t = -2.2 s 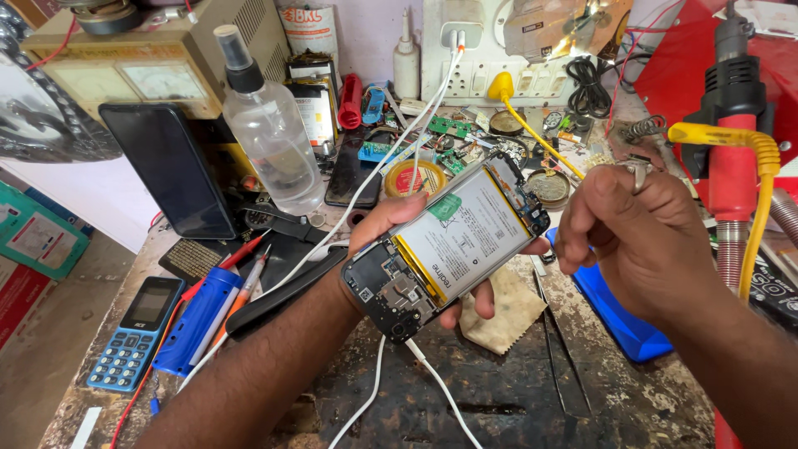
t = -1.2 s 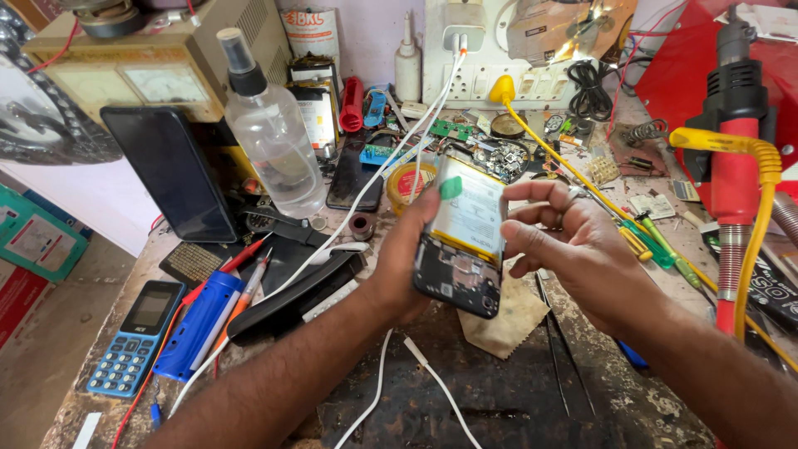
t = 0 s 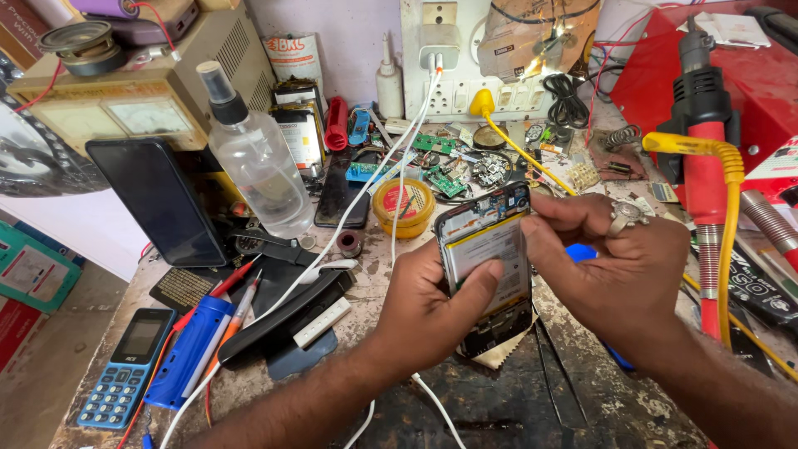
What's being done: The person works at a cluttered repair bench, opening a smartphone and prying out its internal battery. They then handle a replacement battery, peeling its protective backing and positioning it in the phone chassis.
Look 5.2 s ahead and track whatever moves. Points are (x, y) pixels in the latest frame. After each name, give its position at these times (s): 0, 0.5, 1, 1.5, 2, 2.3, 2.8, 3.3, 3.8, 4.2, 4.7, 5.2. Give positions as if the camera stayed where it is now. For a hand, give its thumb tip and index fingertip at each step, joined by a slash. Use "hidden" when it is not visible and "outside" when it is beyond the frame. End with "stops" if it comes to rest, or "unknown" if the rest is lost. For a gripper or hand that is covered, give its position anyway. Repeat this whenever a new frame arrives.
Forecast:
opened smartphone with exposed battery: (489, 268) (489, 266) (491, 265) (486, 252) (485, 245) (502, 250) (493, 254) (454, 274) (439, 279) (429, 277) (420, 291) (414, 289)
left hand: (495, 270)/(504, 240) (497, 269)/(500, 237) (505, 275)/(504, 239) (500, 269)/(490, 202) (496, 266)/(480, 197) (487, 278)/(489, 201) (499, 267)/(497, 228) (466, 249)/(466, 204) (452, 242)/(452, 178) (446, 251)/(452, 185) (438, 269)/(454, 196) (435, 269)/(454, 206)
right hand: (531, 227)/(539, 209) (530, 224)/(532, 210) (530, 224)/(531, 214) (527, 222)/(525, 207) (522, 227)/(521, 211) (532, 224)/(530, 215) (538, 221)/(538, 223) (517, 241)/(505, 220) (523, 246)/(518, 245) (503, 255)/(492, 237) (492, 271)/(491, 260) (489, 270)/(480, 262)

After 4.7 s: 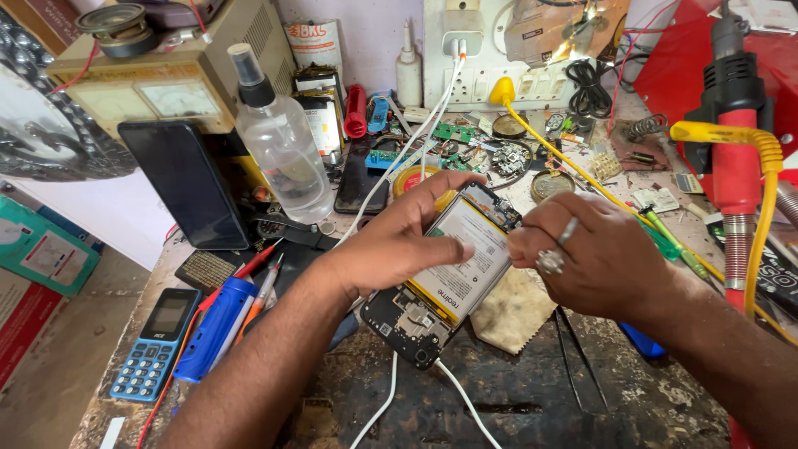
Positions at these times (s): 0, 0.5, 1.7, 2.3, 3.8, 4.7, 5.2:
opened smartphone with exposed battery: (445, 274) (439, 273) (426, 281) (480, 241) (504, 223) (503, 257) (502, 267)
left hand: (464, 252)/(479, 182) (460, 253)/(480, 192) (450, 257)/(476, 192) (450, 188)/(453, 173) (449, 221)/(452, 138) (474, 289)/(473, 135) (479, 314)/(487, 152)
right hand: (516, 256)/(516, 245) (513, 255)/(506, 247) (500, 282)/(494, 268) (501, 240)/(513, 192) (536, 207)/(552, 196) (538, 219)/(541, 201) (537, 229)/(550, 219)

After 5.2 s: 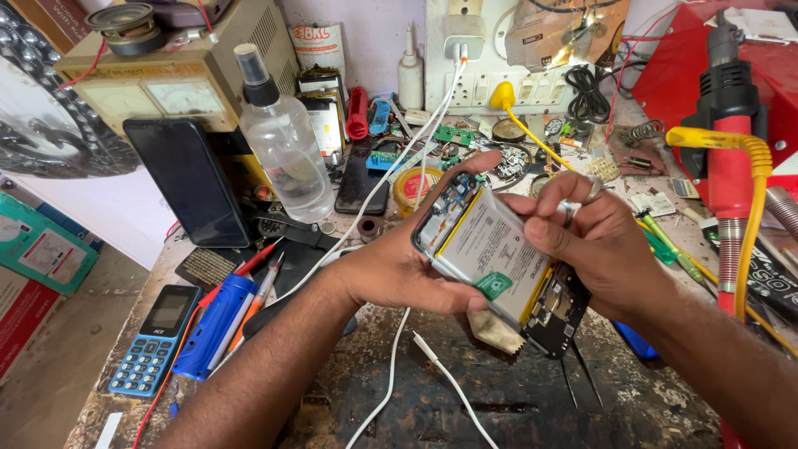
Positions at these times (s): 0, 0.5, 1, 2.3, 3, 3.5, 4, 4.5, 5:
opened smartphone with exposed battery: (501, 262) (515, 222) (509, 213) (497, 251) (481, 272) (488, 291) (487, 292) (496, 316) (504, 322)
left hand: (478, 307)/(487, 149) (464, 258)/(487, 178) (473, 243)/(484, 184) (512, 241)/(509, 180) (506, 269)/(493, 213) (513, 304)/(513, 238) (502, 303)/(516, 240) (507, 326)/(525, 261) (517, 310)/(539, 272)
right hand: (536, 226)/(548, 216) (557, 202)/(574, 191) (553, 203)/(575, 195) (489, 300)/(487, 283) (486, 339)/(492, 309) (484, 339)/(508, 354) (485, 336)/(512, 365) (492, 358)/(538, 384) (499, 346)/(533, 387)

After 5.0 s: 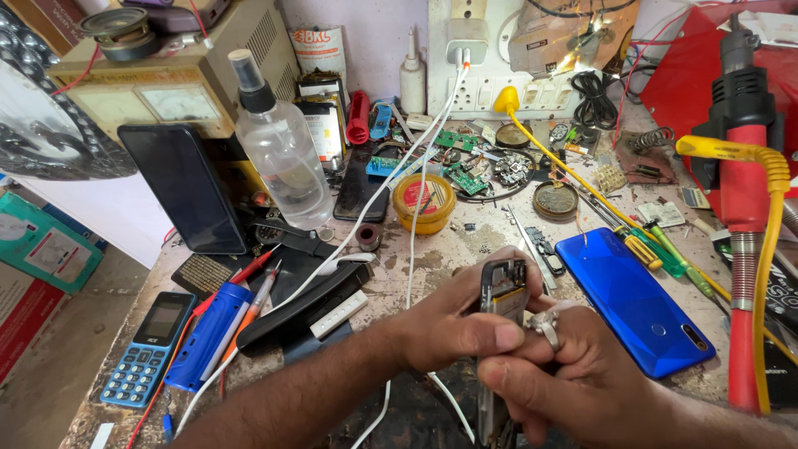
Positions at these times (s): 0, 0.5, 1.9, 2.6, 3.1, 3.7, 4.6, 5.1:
opened smartphone with exposed battery: (500, 347) (502, 343) (492, 340) (490, 321) (484, 327) (484, 360) (417, 303) (409, 302)
left hand: (513, 338)/(538, 293) (510, 318)/(533, 289) (498, 321)/(538, 293) (494, 288)/(516, 259) (516, 319)/(507, 244) (525, 315)/(526, 263) (463, 221)/(467, 288) (457, 219)/(456, 281)
right hand: (494, 372)/(531, 417) (500, 355)/(525, 402) (481, 359)/(503, 407) (487, 320)/(508, 361) (493, 354)/(512, 373) (492, 349)/(523, 405) (432, 244)/(445, 293) (426, 249)/(438, 297)

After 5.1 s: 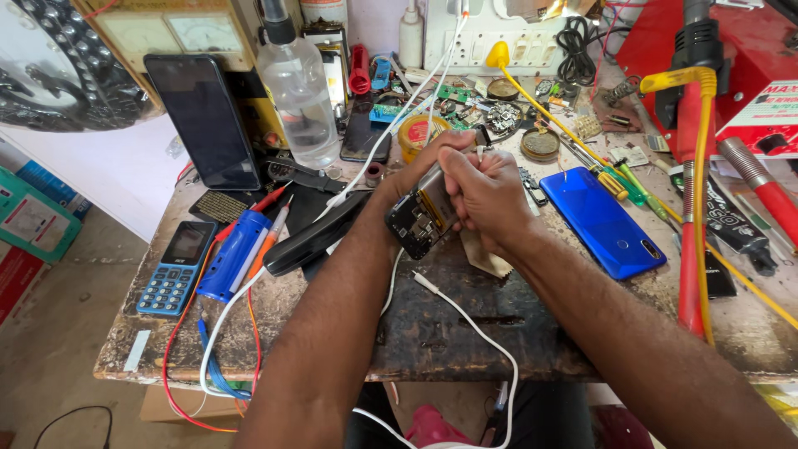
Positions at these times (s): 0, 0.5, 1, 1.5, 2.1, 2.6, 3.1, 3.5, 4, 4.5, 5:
opened smartphone with exposed battery: (430, 203) (477, 205) (466, 221) (456, 215) (459, 211) (467, 213) (472, 211) (474, 209) (476, 208) (473, 203) (476, 199)
left hand: (470, 134)/(467, 189) (502, 207)/(510, 217) (479, 177)/(496, 208) (470, 168)/(491, 200) (471, 167)/(493, 199) (479, 170)/(501, 205) (482, 169)/(503, 200) (482, 167)/(504, 198) stops
right hand: (448, 153)/(456, 192) (483, 159)/(500, 203) (486, 157)/(498, 197) (485, 155)/(492, 194) (489, 154)/(495, 194) (498, 157)/(503, 195) (500, 154)/(508, 191) stops

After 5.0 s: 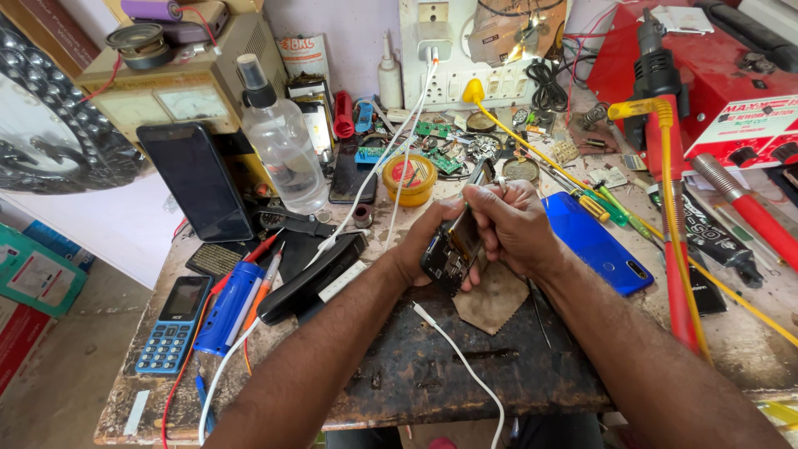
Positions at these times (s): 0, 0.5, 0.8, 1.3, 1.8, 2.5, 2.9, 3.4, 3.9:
opened smartphone with exposed battery: (458, 234) (457, 233) (454, 234) (456, 221) (463, 227) (466, 219) stops
left hand: (455, 200)/(485, 227) (453, 198)/(485, 225) (449, 199)/(477, 228) (440, 194)/(501, 203) (451, 202)/(507, 214) (459, 203)/(500, 205) (466, 204)/(485, 201) (460, 202)/(477, 213) (463, 204)/(470, 232)
right hand: (472, 189)/(486, 223) (471, 187)/(486, 221) (465, 189)/(480, 223) (497, 163)/(502, 153) (505, 170)/(508, 160) (517, 154)/(512, 153) (470, 197)/(474, 233) (490, 181)/(478, 230) (470, 190)/(472, 236)

